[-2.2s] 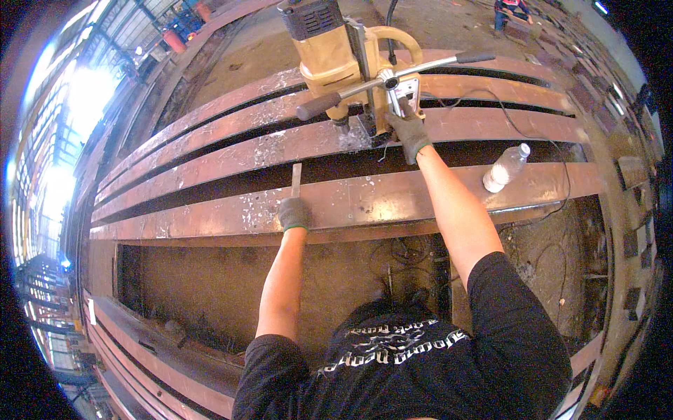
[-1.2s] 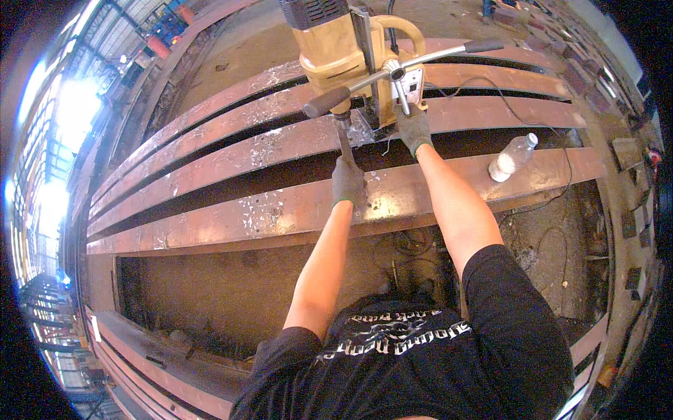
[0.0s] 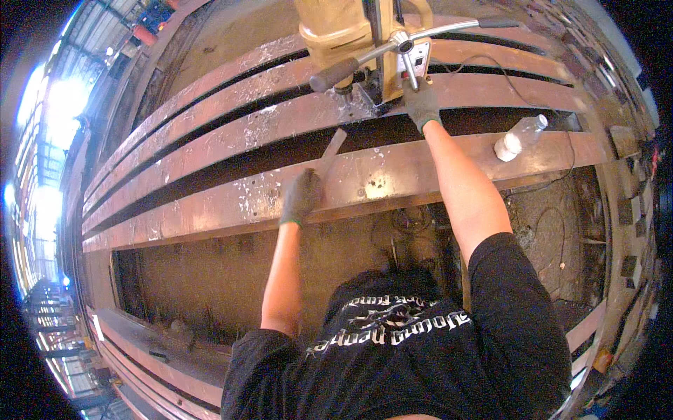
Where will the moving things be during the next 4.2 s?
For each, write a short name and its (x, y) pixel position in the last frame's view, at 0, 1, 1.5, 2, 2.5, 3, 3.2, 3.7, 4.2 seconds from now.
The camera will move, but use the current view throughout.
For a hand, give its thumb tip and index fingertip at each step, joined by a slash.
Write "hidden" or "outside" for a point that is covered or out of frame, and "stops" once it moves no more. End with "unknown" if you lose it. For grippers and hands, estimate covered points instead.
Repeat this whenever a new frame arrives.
yellow magnetic drill press: (370, 40) (373, 45) (385, 36) (416, 38) (420, 40) (409, 48) (414, 49) (427, 51) (420, 61)
flat wooden stick: (329, 155) (281, 190) stops
left hand: (321, 179)/(318, 181) (249, 174)/(229, 167) outside outside outside outside outside outside outside
right hand: (401, 80)/(408, 84) (421, 82)/(426, 81) (431, 87)/(435, 79) (407, 120)/(416, 117) (406, 126)/(414, 121) (373, 135)/(383, 133) (383, 130)/(389, 127) (434, 147)/(434, 145) (432, 157)/(435, 156)

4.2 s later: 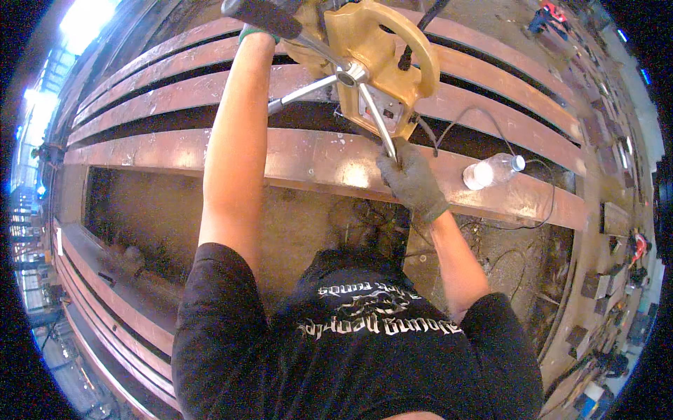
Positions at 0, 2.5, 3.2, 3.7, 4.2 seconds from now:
yellow magnetic drill press: (360, 58) (363, 163) (368, 172) (373, 158) (335, 93)
right hand: (383, 160)/(388, 159) (416, 180)/(430, 164) (417, 178)/(428, 164) (424, 170)/(436, 158) (416, 175)/(420, 152)

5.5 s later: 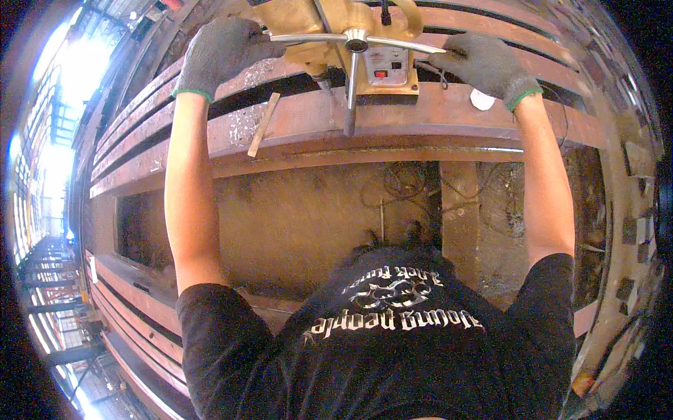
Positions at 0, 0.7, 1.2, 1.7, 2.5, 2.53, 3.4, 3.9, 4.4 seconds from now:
yellow magnetic drill press: (355, 37) (343, 40) (350, 32) (342, 4) (318, 28) (316, 30) (318, 42) (325, 40) (323, 40)
plastic bottle of white coolant: (484, 94) (484, 94) (484, 94) (495, 82) (470, 144) (459, 154) (356, 187) (354, 192) (351, 191)
left hand: (279, 54)/(252, 45) (205, 10)/outside outside (276, 21)/(259, 40) (294, 37)/(265, 51) (294, 38)/(266, 49) (286, 30)/(280, 28) stops
right hand: (432, 59)/(447, 59) (394, 112)/(403, 108) (441, 95)/(456, 85) (512, 71)/(523, 75) (466, 132)/(464, 127) (459, 140)/(455, 137) (353, 176)/(353, 179) (352, 182)/(353, 183) (348, 181)/(348, 184)

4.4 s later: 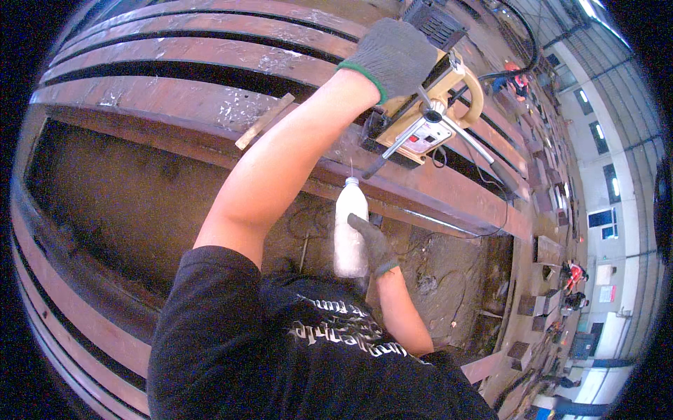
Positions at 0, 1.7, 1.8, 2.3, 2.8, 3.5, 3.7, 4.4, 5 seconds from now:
yellow magnetic drill press: (433, 100) (448, 104) (449, 105) (452, 103) (450, 102) (471, 99) (428, 98) (446, 85) (443, 84)
plastic bottle of white coolant: (351, 229) (345, 211) (344, 210) (343, 207) (347, 201) (314, 178) (326, 187) (345, 198) (348, 201)
left hand: (417, 67)/(409, 60) (400, 51)/(358, 50) (404, 52)/(362, 51) (406, 45)/(365, 43) (398, 39)/(350, 42) (345, 202)/(321, 176) (346, 202)/(330, 186) (359, 204)/(355, 200) (359, 204)/(357, 207)
right hand: (350, 218)/(341, 219) (356, 192)/(335, 202) (356, 190)/(335, 200) (356, 188)/(333, 193) (351, 202)/(351, 184) (364, 115)/(371, 78) (305, 39)/(314, 16) (314, 12)/(325, 18) (307, 28)/(318, 31)

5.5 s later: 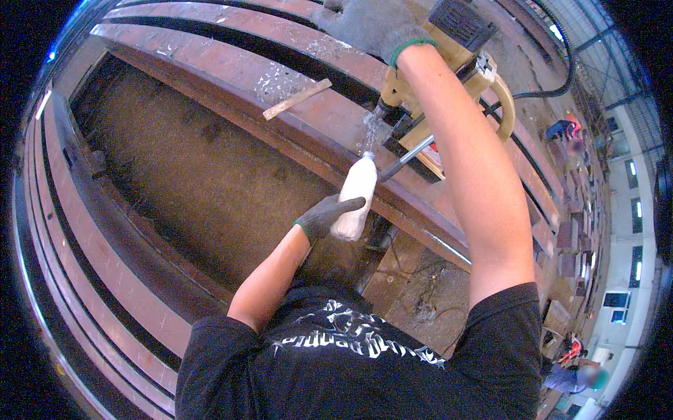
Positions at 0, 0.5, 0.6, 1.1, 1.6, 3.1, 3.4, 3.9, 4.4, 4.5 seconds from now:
plastic bottle of white coolant: (355, 196) (356, 196) (355, 197) (344, 195) (323, 219) (356, 197) stops
left hand: (362, 200)/(361, 204) (363, 199)/(361, 202) (362, 200)/(362, 204) (346, 194)/(351, 198) (338, 193)/(342, 197) (362, 200)/(362, 204) stops
right hand: (319, 12)/(336, 15) (323, 11)/(338, 16) (320, 12)/(335, 19) (301, 14)/(311, 14) (305, 19)/(310, 20) (319, 29)/(344, 26) (318, 32)/(345, 28) stops

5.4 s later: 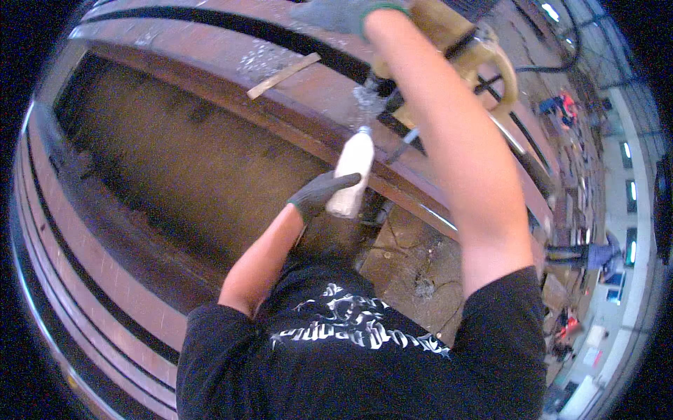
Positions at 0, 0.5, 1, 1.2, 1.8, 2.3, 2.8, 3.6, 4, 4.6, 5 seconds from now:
right hand: (302, 9)/(330, 4) (281, 17)/(300, 6) (292, 6)/(315, 4) (294, 5)/(317, 7) (288, 9)/(316, 9) (290, 11)/(317, 8) (290, 13)/(319, 9) (288, 15)/(317, 10) (288, 18)/(315, 12) stops

